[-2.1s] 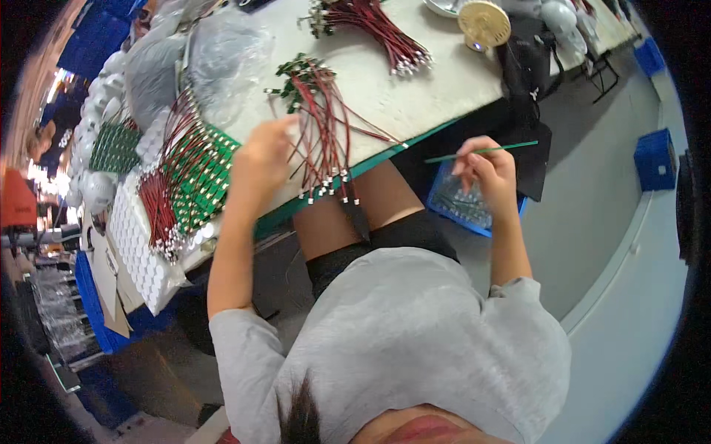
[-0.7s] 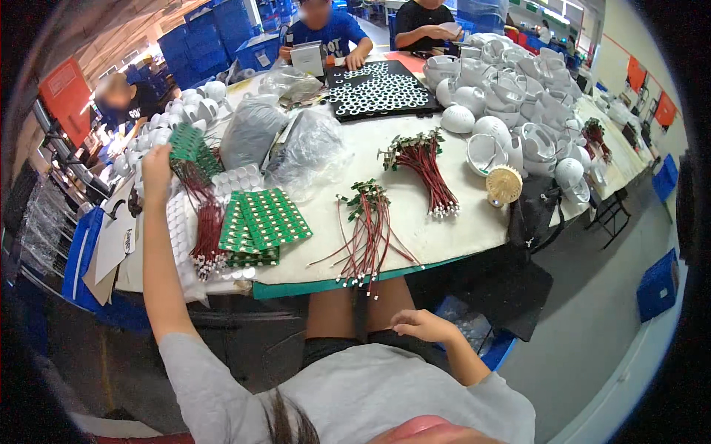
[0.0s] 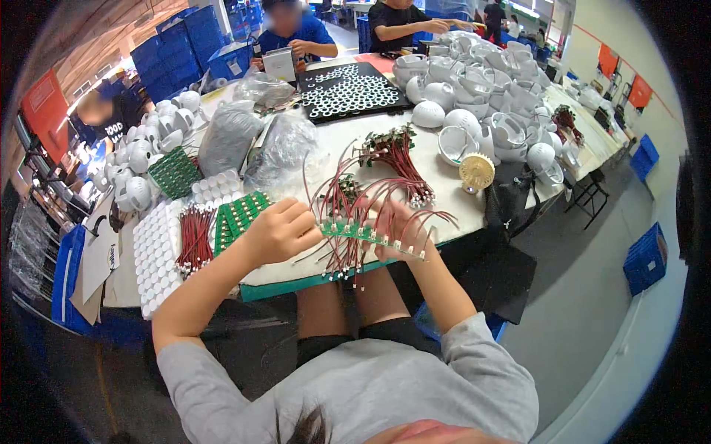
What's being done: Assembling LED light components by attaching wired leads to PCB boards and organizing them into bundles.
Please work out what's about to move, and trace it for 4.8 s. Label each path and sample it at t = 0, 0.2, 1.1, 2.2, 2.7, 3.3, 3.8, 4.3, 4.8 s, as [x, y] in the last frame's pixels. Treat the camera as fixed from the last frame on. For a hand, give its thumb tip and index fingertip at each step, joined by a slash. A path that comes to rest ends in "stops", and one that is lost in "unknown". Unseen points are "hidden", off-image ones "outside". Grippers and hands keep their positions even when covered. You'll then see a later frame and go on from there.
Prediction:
narrow green PCB panel with red wires: [367, 235] [365, 214] [329, 187] [315, 189] [281, 185] [319, 185] [317, 197] [306, 207] [306, 207]
left hand: [311, 235]/[306, 233] [320, 194]/[314, 183] [310, 168]/[324, 180] [305, 177]/[311, 177] [270, 172]/[279, 178] [300, 168]/[316, 177] [299, 174]/[318, 175] [301, 178]/[310, 180] [296, 181]/[307, 189]
right hand: [395, 192]/[359, 200] [387, 200]/[371, 187] [342, 185]/[339, 175] [326, 170]/[326, 172] [376, 174]/[377, 171] [348, 173]/[347, 166] [321, 146]/[323, 163] [333, 147]/[330, 164] [342, 171]/[356, 173]

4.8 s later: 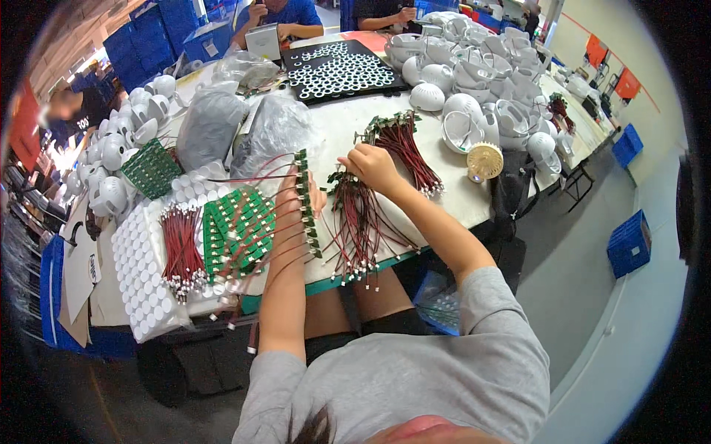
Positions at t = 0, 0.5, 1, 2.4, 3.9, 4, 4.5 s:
narrow green PCB panel with red wires: [307, 204] [328, 200] [312, 212] [325, 210] [329, 205] stops
small bunch of red leads with boards: hidden hidden [324, 165] [335, 183] [345, 175] stops
left hand: [294, 175]/[307, 183] [314, 168]/[328, 168] [308, 177]/[320, 178] [316, 167]/[328, 177] [323, 174]/[340, 184] [324, 170]/[342, 183] [324, 172]/[340, 193]
right hand: [342, 160]/[356, 162] [334, 151]/[327, 157] [325, 162]/[317, 164] [334, 186]/[330, 185] [345, 177]/[351, 185] [345, 175]/[351, 184] [342, 186]/[347, 190]

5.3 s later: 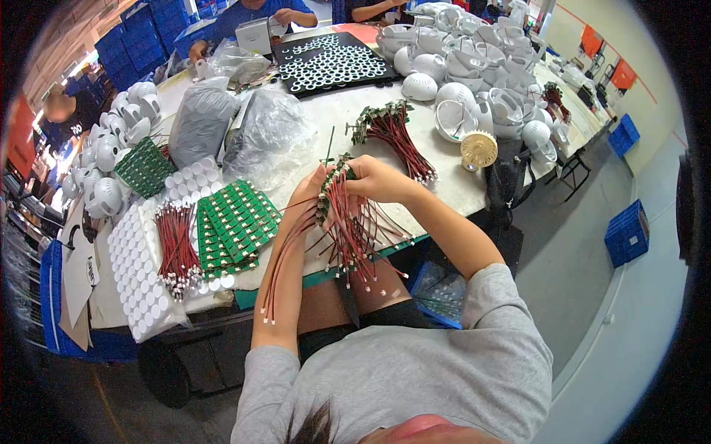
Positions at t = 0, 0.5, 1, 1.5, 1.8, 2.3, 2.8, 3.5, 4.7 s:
narrow green PCB panel with red wires: [322, 200] [326, 184] [324, 189] [325, 171] [324, 171] [316, 194] [294, 178] [317, 177] [330, 175]
thin green PCB edge strip: [330, 147] [330, 152] [336, 133] [338, 133] [336, 134] [319, 135] [280, 132] [323, 127] [342, 129]
small bunch of red leads with boards: [339, 173] [340, 178] [344, 171] [340, 173] [339, 175] [341, 175] [347, 161] hidden hidden
left hand: [319, 167]/[340, 175] [326, 169]/[323, 165] [317, 164]/[340, 181] [317, 164]/[329, 182] [318, 164]/[333, 179] [304, 163]/[328, 191] [277, 160]/[301, 171] [311, 163]/[314, 172] [326, 169]/[326, 189]
right hand: [341, 189]/[341, 197] [337, 195]/[340, 198] [342, 173]/[341, 180] [340, 176]/[345, 189] [338, 180]/[342, 188] [341, 183]/[340, 183] [347, 162]/[347, 151] [325, 181]/[324, 170] [335, 183]/[338, 195]

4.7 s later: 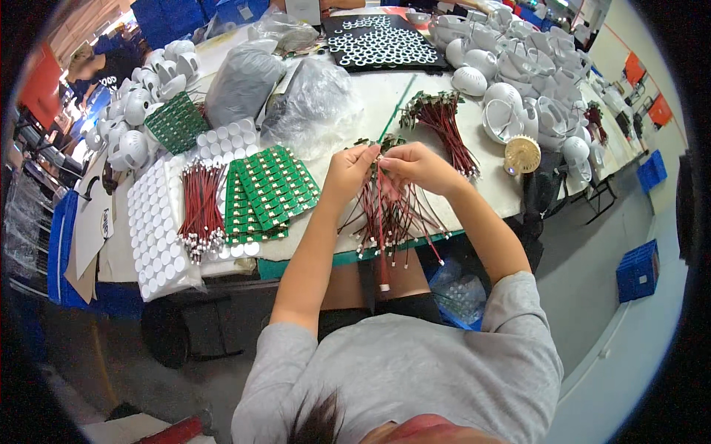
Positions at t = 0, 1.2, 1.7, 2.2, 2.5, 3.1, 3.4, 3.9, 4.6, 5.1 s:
loose bundle of red leads with small boards: [389, 205] [389, 205] [389, 205] [391, 193] [392, 187] [392, 138] [414, 155] [401, 163] [398, 162] [391, 180]
thin green PCB edge strip: [397, 109] [516, 215] hidden hidden hidden hidden hidden hidden hidden hidden
left hand: [375, 147]/[371, 166] [375, 204]/[390, 182] [371, 194]/[407, 187] [357, 212]/[402, 197] [398, 206]/[425, 193] [399, 123]/[393, 116] [421, 132]/[407, 99] [423, 139]/[407, 67] [444, 74]/[382, 17] [403, 146]/[401, 137]
right hand: [382, 162]/[382, 174] [481, 215]/[471, 217] [478, 260]/[480, 247] [394, 234]/[409, 204] [393, 229]/[396, 212] [480, 194]/[468, 191] [409, 182]/[423, 143] [380, 133]/[379, 126] [381, 105]/[402, 82] [382, 165]/[380, 91]

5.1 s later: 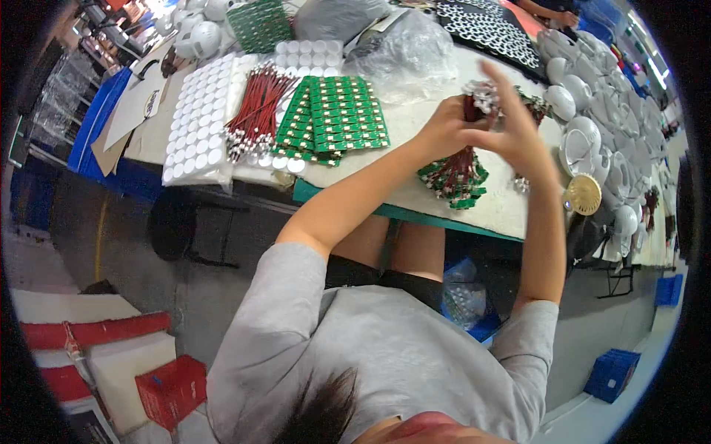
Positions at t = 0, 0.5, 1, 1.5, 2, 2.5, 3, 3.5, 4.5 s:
loose bundle of red leads with small boards: [464, 153] [465, 148] [493, 218] [556, 114] [525, 125] [528, 123] [530, 131] [532, 130] [529, 137]
neat bundle of red leads with small boards: [531, 117] [531, 117] [531, 117] [531, 117] [520, 138] [519, 132] [526, 141] [527, 139] [528, 145]
left hand: [485, 127]/[486, 118] [509, 109]/[493, 108] [487, 292]/[487, 284] [481, 223]/[500, 196] [472, 232]/[485, 212] [461, 230]/[467, 223] [311, 64]/[324, 59] [249, 14]/[243, 16] [228, 6]/[230, 9]
right hand: [462, 134]/[486, 64] [538, 100]/[522, 113] [493, 209]/[483, 227] [538, 113]/[543, 121] [498, 133]/[535, 135] [523, 137]/[524, 139] [516, 141]/[539, 142] [520, 144]/[545, 146] [542, 166]/[562, 156]

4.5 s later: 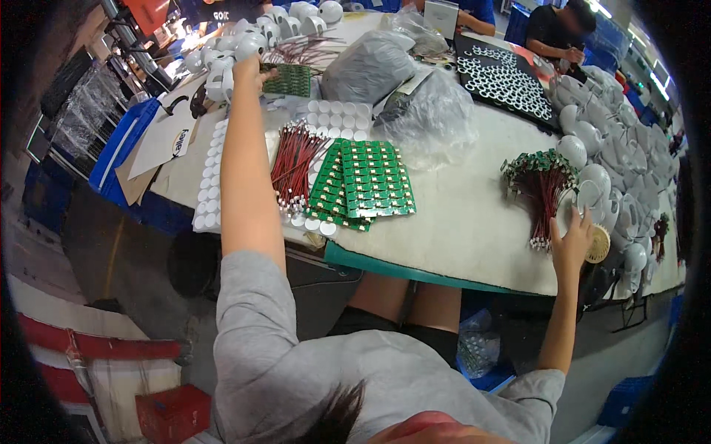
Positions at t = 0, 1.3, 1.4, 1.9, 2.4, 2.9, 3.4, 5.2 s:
wide green PCB panel with red wires: [286, 80] [404, 188] [400, 193] [382, 186] [326, 181] [268, 169] [293, 164] [427, 157]
single row of green boards with red wires: hidden hidden hidden [430, 181] [453, 150] [414, 103] [385, 126] [385, 126]
left hand: [260, 56]/[261, 59] [365, 159]/[381, 163] [364, 170]/[378, 167] [345, 154]/[371, 151] [271, 175]/[293, 168] [235, 159]/[251, 149] [280, 161]/[283, 146] [400, 142]/[409, 139]
right hand: [555, 221]/[573, 210] [436, 158]/[428, 158] [434, 158]/[419, 164] [437, 151]/[420, 152] [456, 113]/[443, 146] [403, 82]/[405, 91] [302, 180]/[308, 168] [463, 176]/[465, 175]

